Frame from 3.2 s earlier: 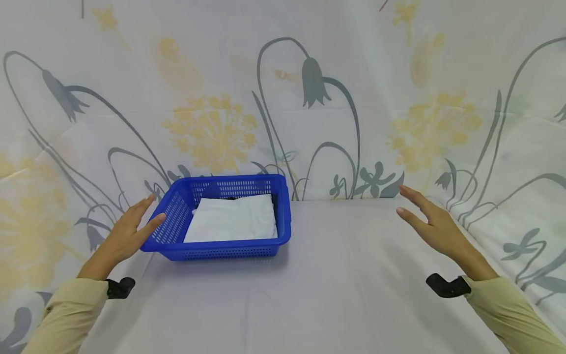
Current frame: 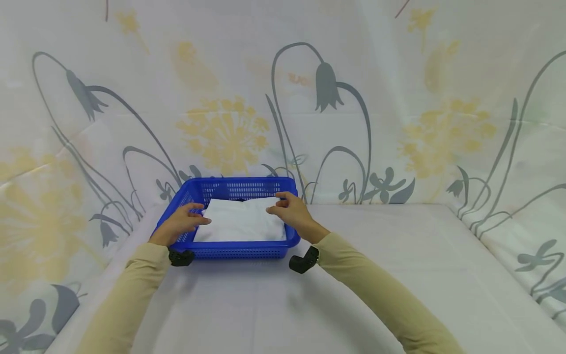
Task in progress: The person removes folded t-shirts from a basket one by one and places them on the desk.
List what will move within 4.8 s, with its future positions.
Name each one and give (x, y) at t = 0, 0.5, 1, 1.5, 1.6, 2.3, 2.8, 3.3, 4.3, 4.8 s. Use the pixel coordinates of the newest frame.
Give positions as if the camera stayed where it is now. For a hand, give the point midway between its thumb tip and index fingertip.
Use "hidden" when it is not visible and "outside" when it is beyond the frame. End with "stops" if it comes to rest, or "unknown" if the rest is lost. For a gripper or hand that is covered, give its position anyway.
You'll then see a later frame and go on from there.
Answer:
right hand: (274, 201) (268, 206) (268, 208) (266, 210) (265, 210) (264, 213) (263, 214) (262, 205) (259, 194) (262, 191)

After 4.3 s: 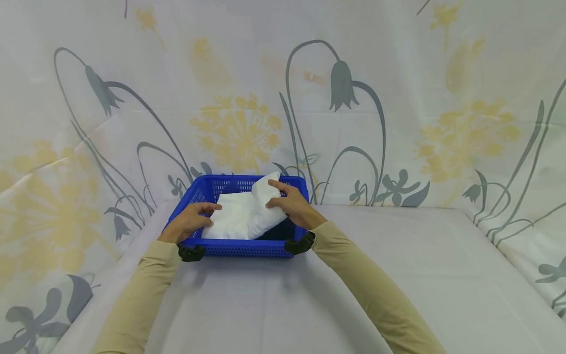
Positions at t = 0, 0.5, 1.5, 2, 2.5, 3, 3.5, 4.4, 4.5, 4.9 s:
white folded t-shirt: (246, 213) (247, 209) (257, 200) (271, 198) (284, 197) (304, 201) (328, 204) (369, 211) (373, 213) (382, 215)
left hand: (220, 216) (217, 209) (222, 194) (235, 193) (243, 193) (260, 194) (282, 197) (322, 205) (326, 206) (336, 210)
right hand: (270, 193) (273, 190) (289, 185) (304, 183) (320, 186) (339, 190) (362, 193) (403, 199) (406, 201) (416, 204)

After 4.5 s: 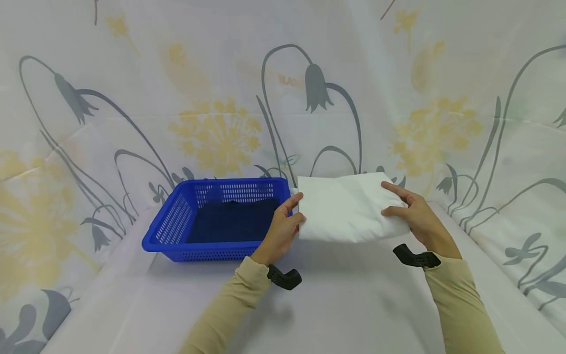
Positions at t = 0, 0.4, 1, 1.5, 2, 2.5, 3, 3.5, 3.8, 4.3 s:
white folded t-shirt: (350, 208) (360, 210) (367, 218) (368, 226) stops
left hand: (306, 205) (317, 208) (328, 216) (333, 223) (334, 223) (332, 226) (330, 229) (328, 229) (330, 228) (337, 229)
right hand: (381, 195) (391, 198) (396, 206) (396, 215) (394, 215) (395, 219) (397, 223) (398, 223) (400, 222) (393, 216)

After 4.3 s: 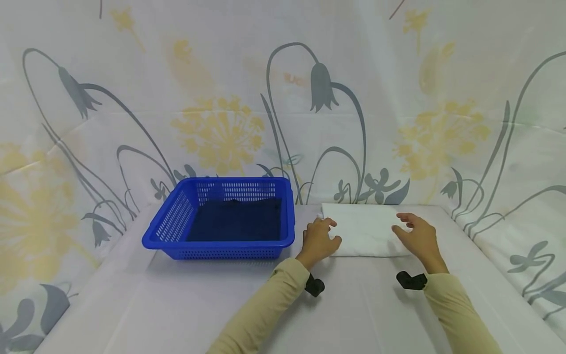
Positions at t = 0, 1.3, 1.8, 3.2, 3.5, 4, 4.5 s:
left hand: (339, 231) (323, 239) (285, 222) (217, 195) (212, 191) (207, 192) (205, 198)
right hand: (396, 219) (365, 214) (344, 208) (269, 201) (265, 197) (263, 197) (261, 200)

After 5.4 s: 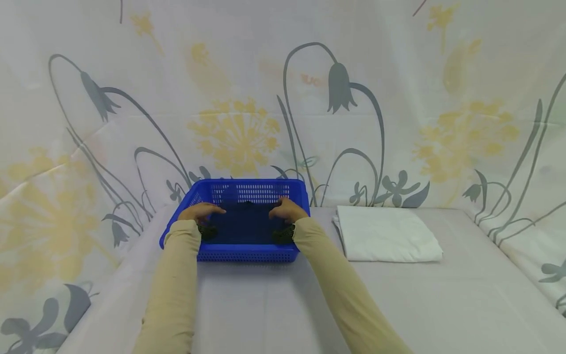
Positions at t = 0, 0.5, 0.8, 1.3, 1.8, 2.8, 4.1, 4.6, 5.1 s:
navy folded t-shirt: (247, 224) (247, 224) (247, 224) (245, 224) (244, 223) (243, 217) (263, 211) (289, 226) (315, 253)
left hand: (226, 208) (224, 210) (226, 212) (224, 212) (221, 209) (221, 194) (229, 187) (245, 202) (264, 225)
right hand: (277, 208) (274, 209) (274, 212) (273, 216) (275, 214) (273, 199) (302, 189) (331, 203) (358, 227)

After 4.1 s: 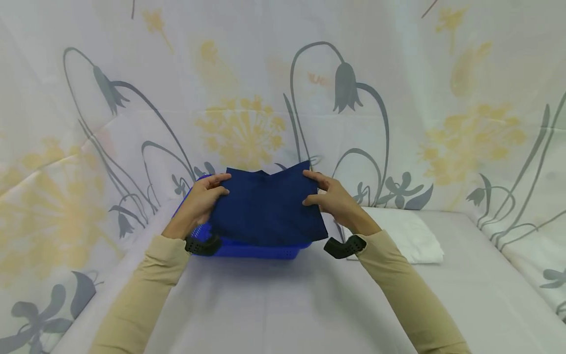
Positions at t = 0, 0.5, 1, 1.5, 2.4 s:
navy folded t-shirt: (267, 207) (290, 222) (314, 249) (347, 277) (400, 302)
left hand: (234, 183) (249, 198) (267, 221) (299, 247) (352, 270)
right hand: (306, 187) (334, 202) (360, 226) (392, 254) (442, 279)

